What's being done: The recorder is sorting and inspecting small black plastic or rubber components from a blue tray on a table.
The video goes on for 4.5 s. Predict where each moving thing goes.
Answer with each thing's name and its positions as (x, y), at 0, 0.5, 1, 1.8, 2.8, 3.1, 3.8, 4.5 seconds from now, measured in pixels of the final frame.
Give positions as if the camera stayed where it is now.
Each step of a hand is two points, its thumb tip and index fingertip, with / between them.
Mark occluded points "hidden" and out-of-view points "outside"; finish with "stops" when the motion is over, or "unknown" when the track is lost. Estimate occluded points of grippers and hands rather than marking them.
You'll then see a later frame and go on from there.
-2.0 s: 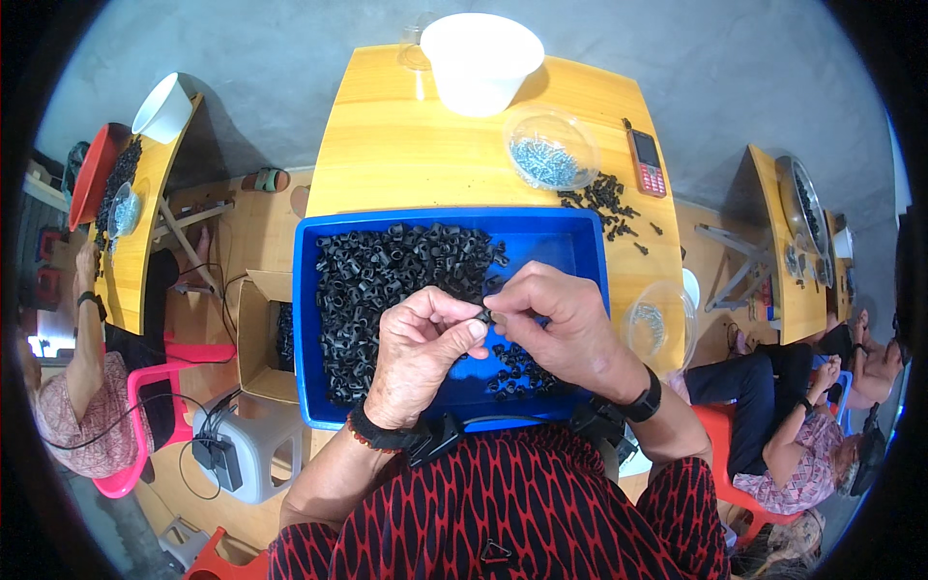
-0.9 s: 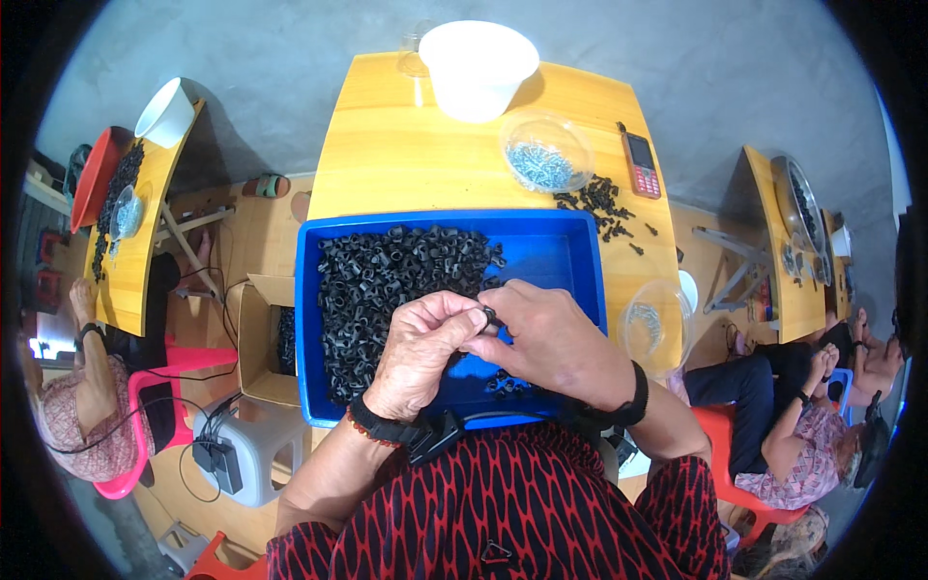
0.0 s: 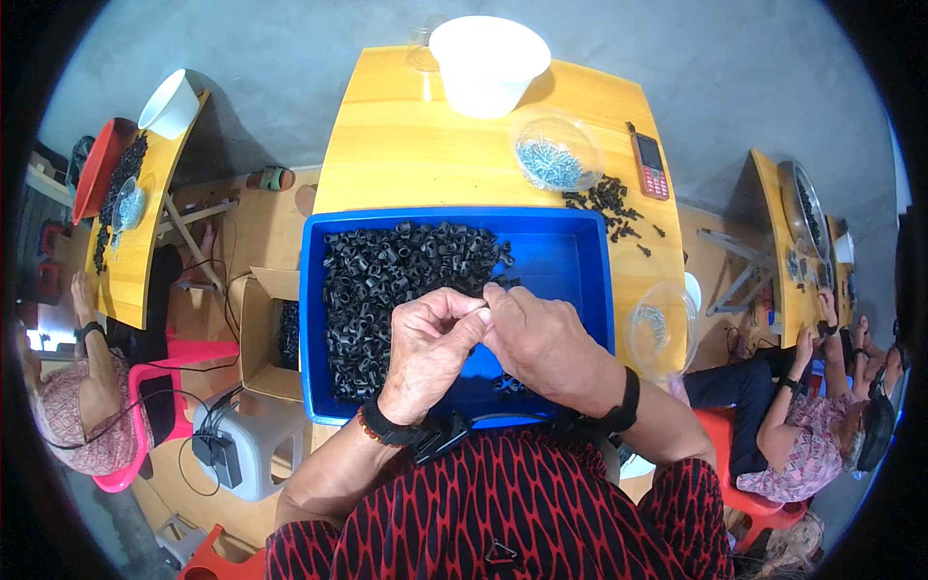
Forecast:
small black plastic clip: (490, 305) (483, 297) (343, 356) hidden hidden hidden hidden hidden
small black plastic clip: hidden hidden hidden (519, 337) (500, 424) hidden hidden hidden
left hand: (484, 315)/(486, 316) (470, 301)/(481, 297) (331, 367)/(337, 340) (239, 369)/(238, 357) (496, 438)/(494, 420) (420, 402)/(421, 386) (437, 399)/(434, 398) (422, 393)/(420, 390)
right hand: (486, 333)/(491, 291) (514, 321)/(515, 276) (529, 289)/(519, 275) (535, 342)/(531, 332) (513, 429)/(512, 424) (547, 402)/(545, 395) (602, 387)/(604, 376) (586, 381)/(592, 375)

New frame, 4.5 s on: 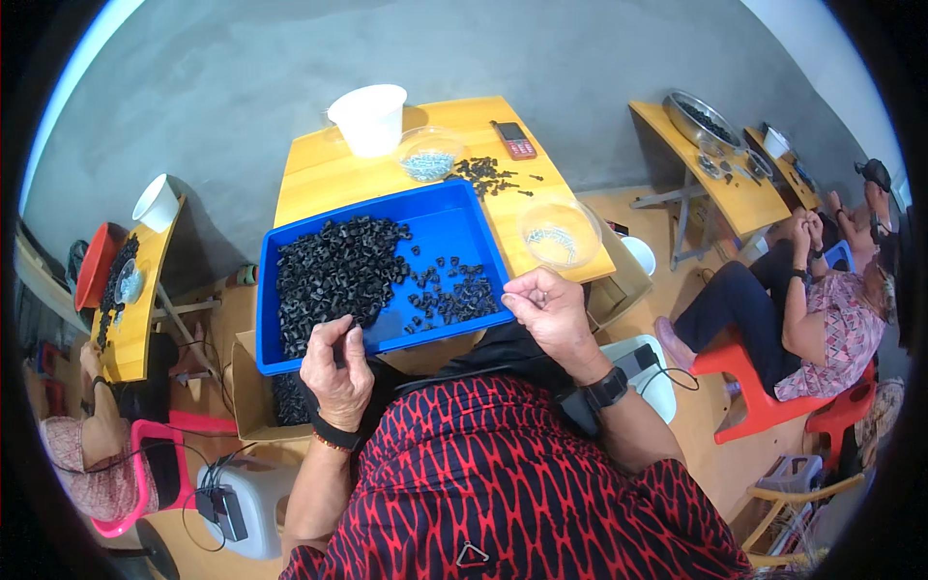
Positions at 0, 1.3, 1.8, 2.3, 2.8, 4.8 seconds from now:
small black plastic clip: hidden hidden hidden (335, 312) (348, 317) (368, 320)
small metal spring: hidden hidden hidden (531, 231) (522, 240) (419, 290)
left hand: (352, 329)/(347, 321) (322, 320)/(318, 308) (322, 320)/(319, 306) (329, 312)/(330, 298) (345, 323)/(345, 302) (369, 327)/(365, 314)
right hand: (505, 300)/(506, 292) (541, 237)/(535, 234) (539, 238)/(536, 237) (543, 234)/(533, 220) (523, 246)/(509, 230) (430, 294)/(423, 278)

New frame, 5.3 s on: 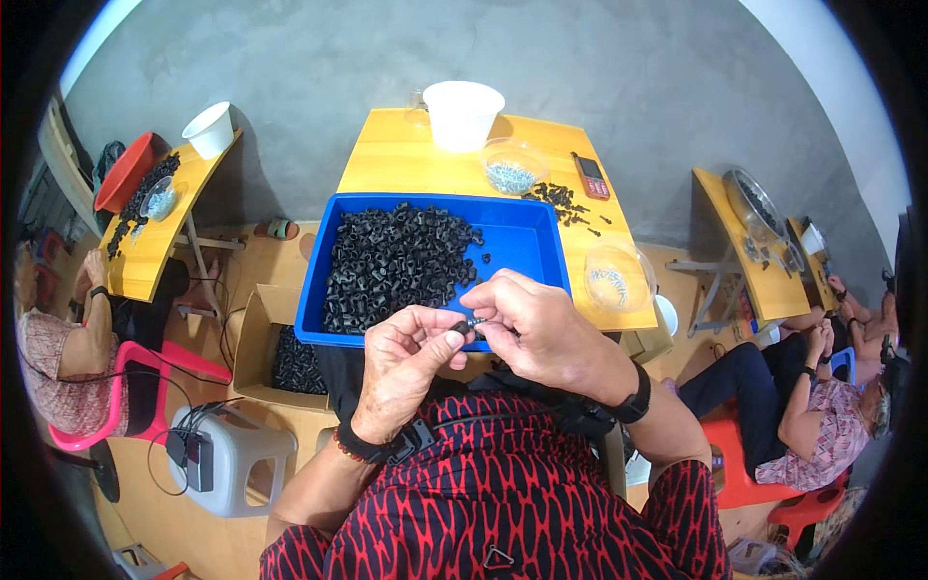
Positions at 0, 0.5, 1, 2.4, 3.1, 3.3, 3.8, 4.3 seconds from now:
small black plastic clip: (463, 329) (434, 308) (432, 309) (438, 315) (401, 292) (391, 286) (451, 318) (449, 317)
left hand: (459, 335)/(459, 318) (428, 312)/(433, 295) (416, 309)/(419, 297) (425, 317)/(430, 309) unknown
right hand: (490, 326)/(477, 301) (483, 328)/(474, 310) (449, 326)/(447, 307) (481, 321)/(475, 318) (482, 282)/(483, 275) (496, 267)/(497, 263) (469, 303)/(456, 293) (473, 308)/(461, 294)

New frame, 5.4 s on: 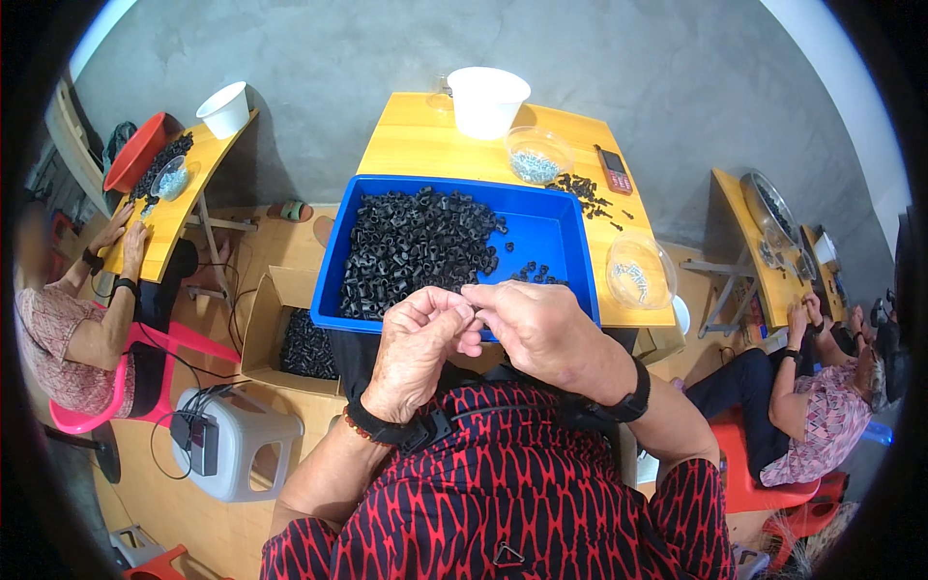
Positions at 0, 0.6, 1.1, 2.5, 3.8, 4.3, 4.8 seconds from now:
small black plastic clip: hidden hidden hidden hidden (442, 300) (455, 303) (463, 311)
small metal spring: hidden hidden hidden hidden hidden (626, 256) (554, 284)
left hand: (462, 307)/(466, 307) (464, 307)/(468, 306) (464, 314)/(463, 309) (277, 258)/(266, 243) (438, 301)/(434, 286) (451, 306)/(451, 288) (457, 316)/(457, 299)
right hand: (485, 331)/(471, 295) (472, 335)/(481, 305) (462, 330)/(469, 298) (508, 268)/(507, 260) (613, 278)/(613, 278) (634, 259)/(625, 256) (567, 285)/(555, 278)

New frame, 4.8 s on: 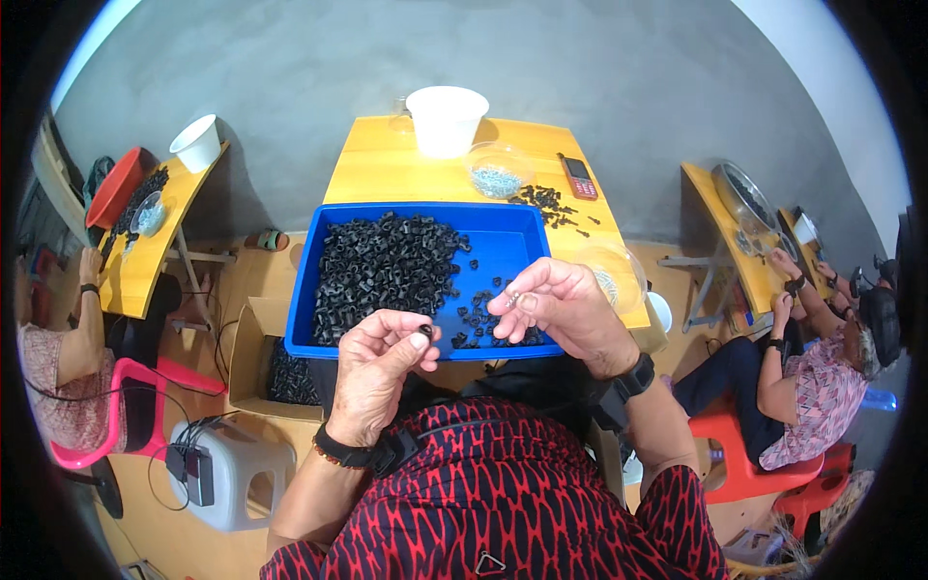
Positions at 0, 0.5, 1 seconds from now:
small metal spring: (512, 297) (471, 315) (460, 325)
right hand: (525, 298)/(513, 291) (487, 314)/(476, 307) (470, 325)/(462, 316)

